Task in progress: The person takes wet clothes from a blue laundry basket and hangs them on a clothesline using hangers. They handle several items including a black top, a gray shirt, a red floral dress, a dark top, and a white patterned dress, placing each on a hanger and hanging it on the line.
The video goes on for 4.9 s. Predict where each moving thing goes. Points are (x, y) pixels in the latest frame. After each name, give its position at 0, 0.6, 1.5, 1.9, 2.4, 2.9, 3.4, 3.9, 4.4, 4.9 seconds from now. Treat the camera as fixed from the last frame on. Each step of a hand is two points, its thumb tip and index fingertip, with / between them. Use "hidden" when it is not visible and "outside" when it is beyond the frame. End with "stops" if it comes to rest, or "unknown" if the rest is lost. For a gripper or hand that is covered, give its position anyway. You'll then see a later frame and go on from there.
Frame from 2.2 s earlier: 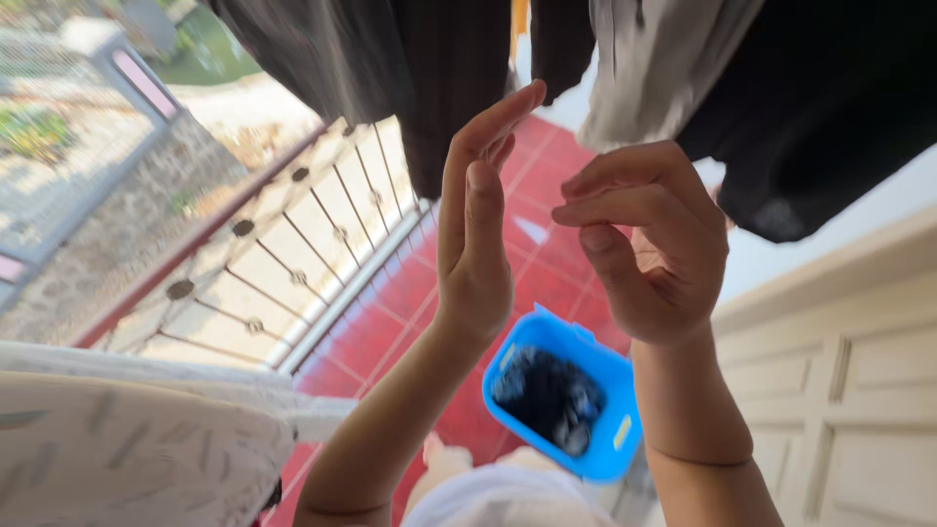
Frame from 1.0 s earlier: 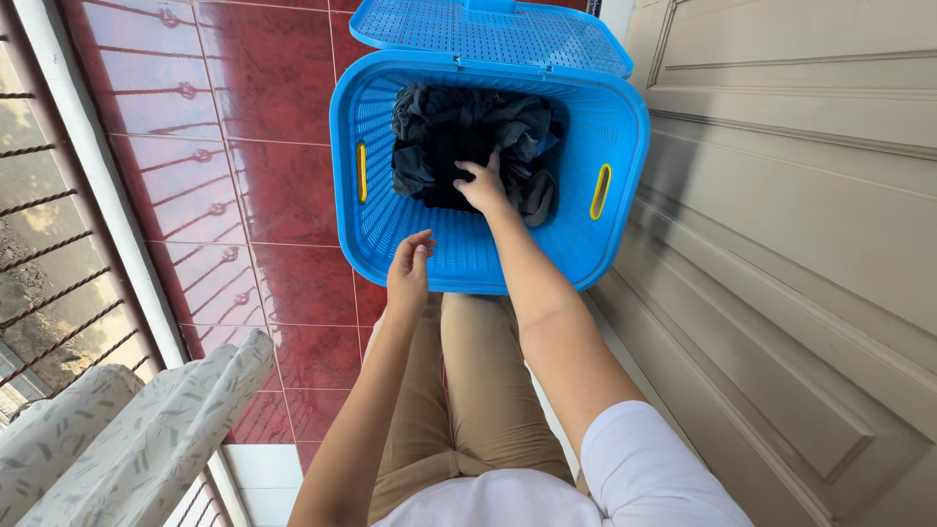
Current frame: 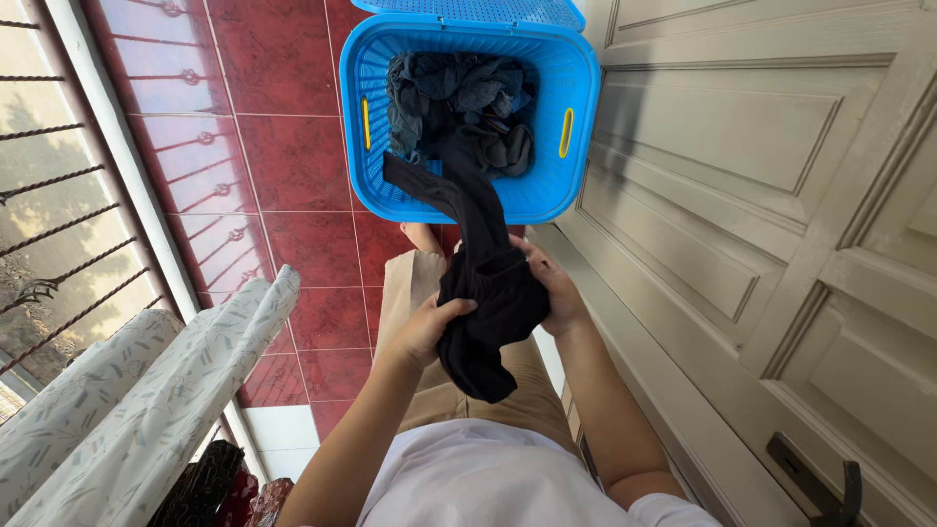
black leggings: (488, 285) (577, 424) hidden hidden hidden hidden hidden hidden hidden hidden
left hand: (468, 300)/(478, 290) (535, 374)/(576, 308) unknown
right hand: (536, 255)/(515, 243) (643, 465)/(627, 458) outside unknown

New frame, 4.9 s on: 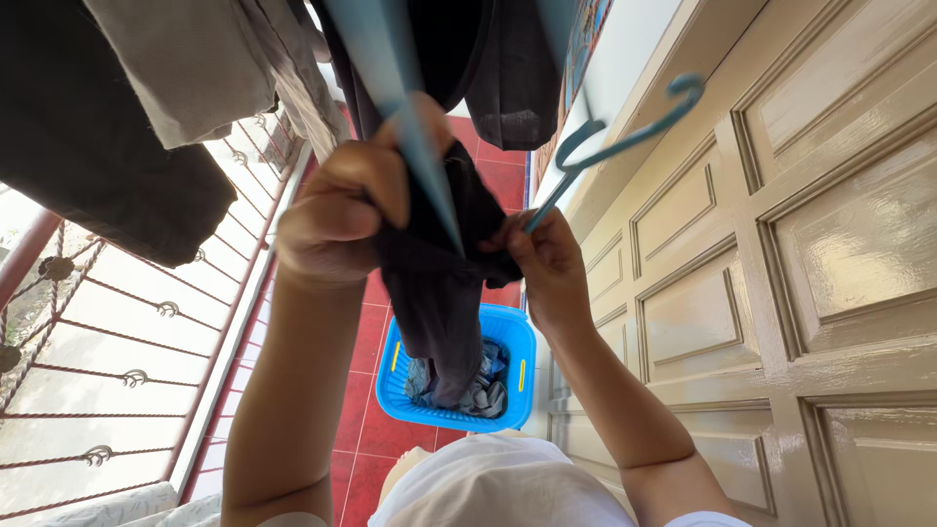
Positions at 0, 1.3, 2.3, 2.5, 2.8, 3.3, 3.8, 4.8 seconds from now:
black leggings: (436, 285) (449, 376) (379, 335) (317, 363) (65, 460) hidden hidden hidden
teal plastic hanger: (505, 183) (480, 326) (393, 244) (249, 246) outside hidden hidden hidden
left hand: (357, 225)/(382, 234) (339, 353)/(324, 336) (179, 327)/(140, 329) (85, 389)/outside outside unknown
right hand: (513, 237)/(513, 232) (581, 340)/(590, 338) (567, 308)/(578, 291) (489, 293)/(516, 271) (120, 294)/(235, 248) unknown

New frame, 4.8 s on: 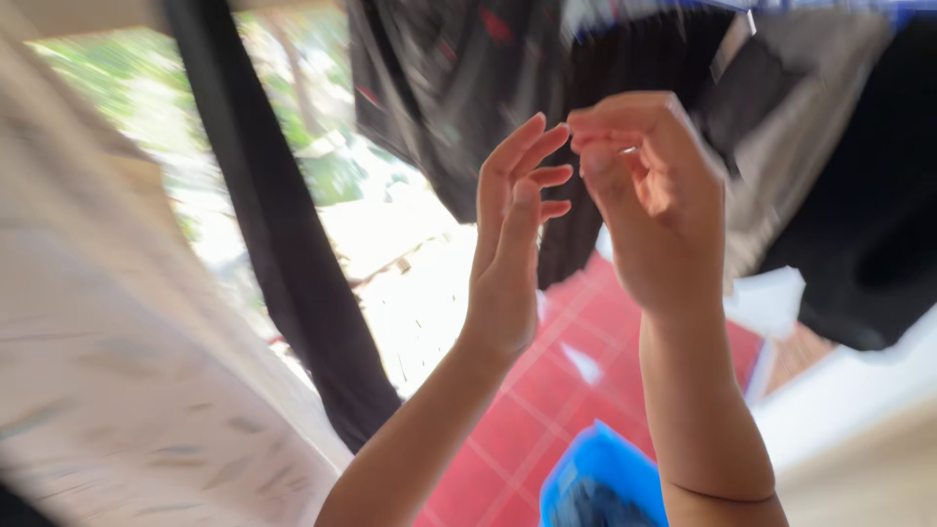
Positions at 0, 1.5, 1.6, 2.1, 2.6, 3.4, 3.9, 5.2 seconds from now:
blue-gray denim garment: hidden (637, 499) (640, 502) (619, 525) (602, 487) (586, 488) (572, 477) (569, 482)
navy garment with gold pattern: hidden hidden hidden (662, 492) (662, 492) (641, 481) (619, 478) (614, 469)
left hand: (522, 183)/(538, 122) (585, 510)/(589, 510) (587, 509)/(591, 509) outside (575, 490)/(571, 487) (573, 517)/(574, 506) (564, 499)/(555, 492) (565, 504)/(557, 488)
right hand: (584, 145)/(580, 138) (632, 523)/(632, 523) (630, 521)/(633, 516) outside outside outside/(601, 518) (606, 526)/(626, 520) outside

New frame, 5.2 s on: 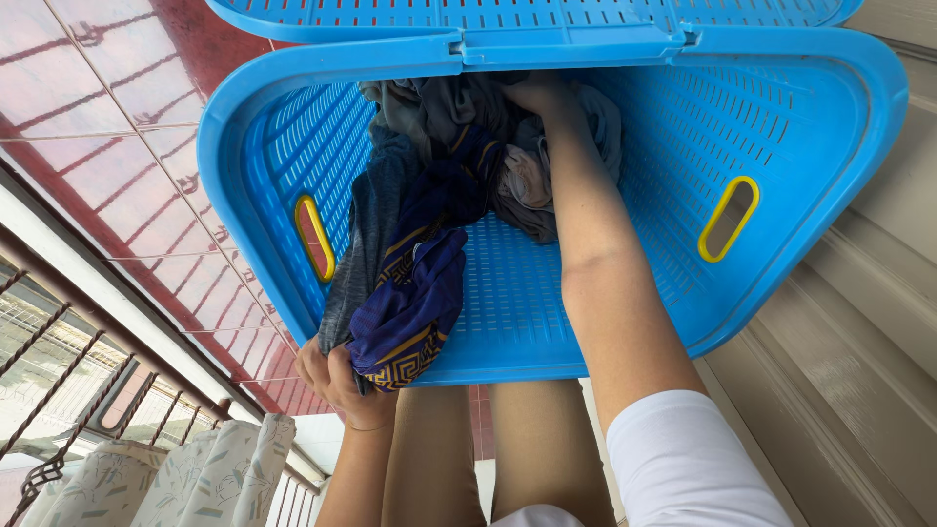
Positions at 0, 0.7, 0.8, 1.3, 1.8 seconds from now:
navy garment with gold pattern: (413, 285) (401, 313) (401, 315) (400, 320) (395, 323)
bunch of gray clothes: (549, 168) (536, 151) (582, 148) (534, 139) (544, 118)
right hand: (491, 88)/(526, 43) (571, 172)/(596, 133) (619, 211)/(646, 185) (589, 228)/(586, 224) (509, 139)/(501, 113)

